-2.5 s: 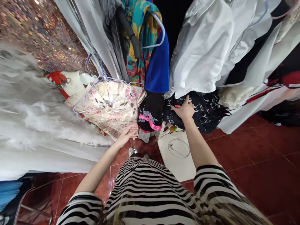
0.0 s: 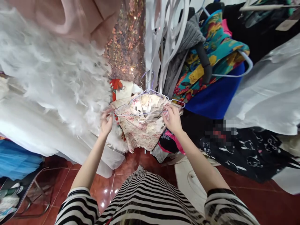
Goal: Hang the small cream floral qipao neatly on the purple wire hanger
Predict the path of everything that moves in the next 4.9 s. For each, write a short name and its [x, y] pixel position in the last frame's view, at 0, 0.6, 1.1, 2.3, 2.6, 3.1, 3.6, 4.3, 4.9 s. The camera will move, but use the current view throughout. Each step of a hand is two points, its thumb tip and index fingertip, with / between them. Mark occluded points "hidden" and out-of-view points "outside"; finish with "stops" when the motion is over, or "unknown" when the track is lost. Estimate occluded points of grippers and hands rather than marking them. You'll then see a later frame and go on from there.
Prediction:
cream floral qipao with red trim: [123, 92] [122, 88] [125, 89] [115, 143] [116, 132] [117, 162] [145, 150] [167, 143] [167, 143]
left hand: [111, 114]/[113, 111] [123, 94]/[117, 93] [122, 90]/[119, 86] [110, 114]/[111, 111] [105, 131]/[106, 129] [103, 145]/[105, 140] [136, 140]/[141, 133] [155, 144]/[146, 142] [153, 141]/[145, 137]
right hand: [162, 112]/[159, 107] [138, 105]/[129, 97] [136, 100]/[132, 97] [135, 101]/[132, 96] [135, 102]/[133, 100] [136, 111]/[129, 105] [158, 139]/[152, 129] [193, 134]/[178, 121] [192, 124]/[178, 129]

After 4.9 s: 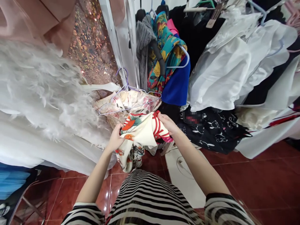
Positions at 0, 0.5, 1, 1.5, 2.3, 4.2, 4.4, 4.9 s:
cream floral qipao with red trim: [141, 133] [145, 133] [141, 141] [137, 141] [151, 135] [144, 125] [142, 123] [141, 120]
left hand: [129, 134]/[122, 132] [146, 139]/[141, 128] [135, 126]/[136, 126] [126, 123]/[131, 122] [105, 107]/[101, 101] [99, 99]/[101, 101] [101, 100]/[104, 101] [101, 104]/[107, 103]
right hand: [156, 113]/[150, 120] [134, 117]/[136, 119] [138, 136]/[136, 116] [148, 127]/[145, 131] [151, 123]/[152, 124] [152, 100]/[149, 100] [147, 97]/[144, 98] [144, 86]/[142, 79]

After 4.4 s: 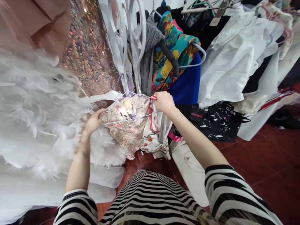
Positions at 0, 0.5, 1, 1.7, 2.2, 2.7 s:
cream floral qipao with red trim: [156, 130] [154, 126] [147, 132] [147, 123] [144, 122] [142, 123]
purple wire hanger: [130, 104] [129, 104] [126, 106] [127, 103] [125, 102] [122, 102]
left hand: [103, 112]/[106, 112] [105, 117]/[110, 115] [106, 116]/[110, 114] [107, 115]/[111, 115] [106, 115]/[110, 115] [104, 121]/[105, 116]
right hand: [156, 101]/[152, 102] [152, 90]/[147, 83] [133, 105]/[130, 95] [149, 92]/[148, 98] [147, 98]/[144, 99] [147, 103]/[147, 106]

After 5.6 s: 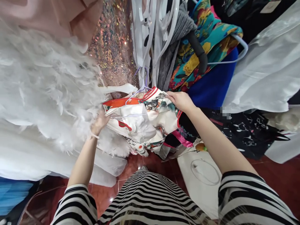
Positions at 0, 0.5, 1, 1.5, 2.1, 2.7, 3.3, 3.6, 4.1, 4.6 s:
purple wire hanger: [140, 95] [140, 92] [139, 94] [139, 93] [140, 92] stops
left hand: [111, 112]/[108, 110] [120, 98]/[120, 95] [108, 112]/[108, 109] [114, 103]/[115, 96] [117, 116]/[116, 113] [140, 108]/[141, 104] [127, 102]/[124, 99] [125, 98]/[124, 103] [119, 108]/[120, 105] unknown
right hand: [165, 96]/[162, 97] [163, 98]/[160, 98] [164, 96]/[161, 97] [163, 97]/[160, 98] [165, 97]/[163, 102] [160, 94]/[157, 97] [161, 89]/[159, 97] [155, 91]/[155, 90] [155, 90]/[152, 95] [150, 92]/[156, 97]

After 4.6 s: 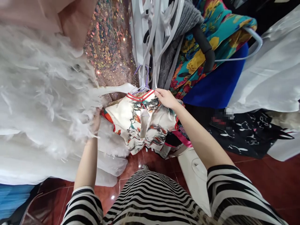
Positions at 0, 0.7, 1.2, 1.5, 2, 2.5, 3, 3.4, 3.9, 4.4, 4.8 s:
right hand: [151, 92]/[157, 97] [153, 88]/[159, 96] [158, 98]/[158, 96] [163, 98]/[161, 104] [166, 98]/[169, 105] [174, 96]/[171, 101] [162, 106]/[161, 97] [144, 121]/[146, 121] [146, 124]/[147, 125] [146, 125]/[146, 127] [143, 128]/[143, 131]

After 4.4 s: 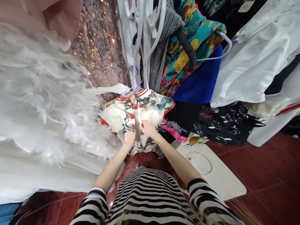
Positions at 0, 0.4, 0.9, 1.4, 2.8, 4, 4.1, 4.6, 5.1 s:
cream floral qipao with red trim: [138, 117] [138, 117] [137, 117] [137, 117] [141, 118] [142, 121] stops
left hand: [132, 134]/[135, 133] [141, 135]/[139, 135] [139, 134]/[139, 138] [138, 136]/[140, 138] [144, 140]/[145, 134] [150, 156]/[152, 156] [149, 156]/[151, 156] [159, 159]/[160, 150] [159, 168]/[162, 164]
right hand: [141, 124]/[140, 126] [138, 128]/[138, 131] [138, 131]/[140, 132] [139, 140]/[140, 141] [146, 145]/[144, 145] [155, 158]/[155, 157] [156, 157]/[159, 155] [155, 155]/[160, 155] [153, 149]/[161, 151]

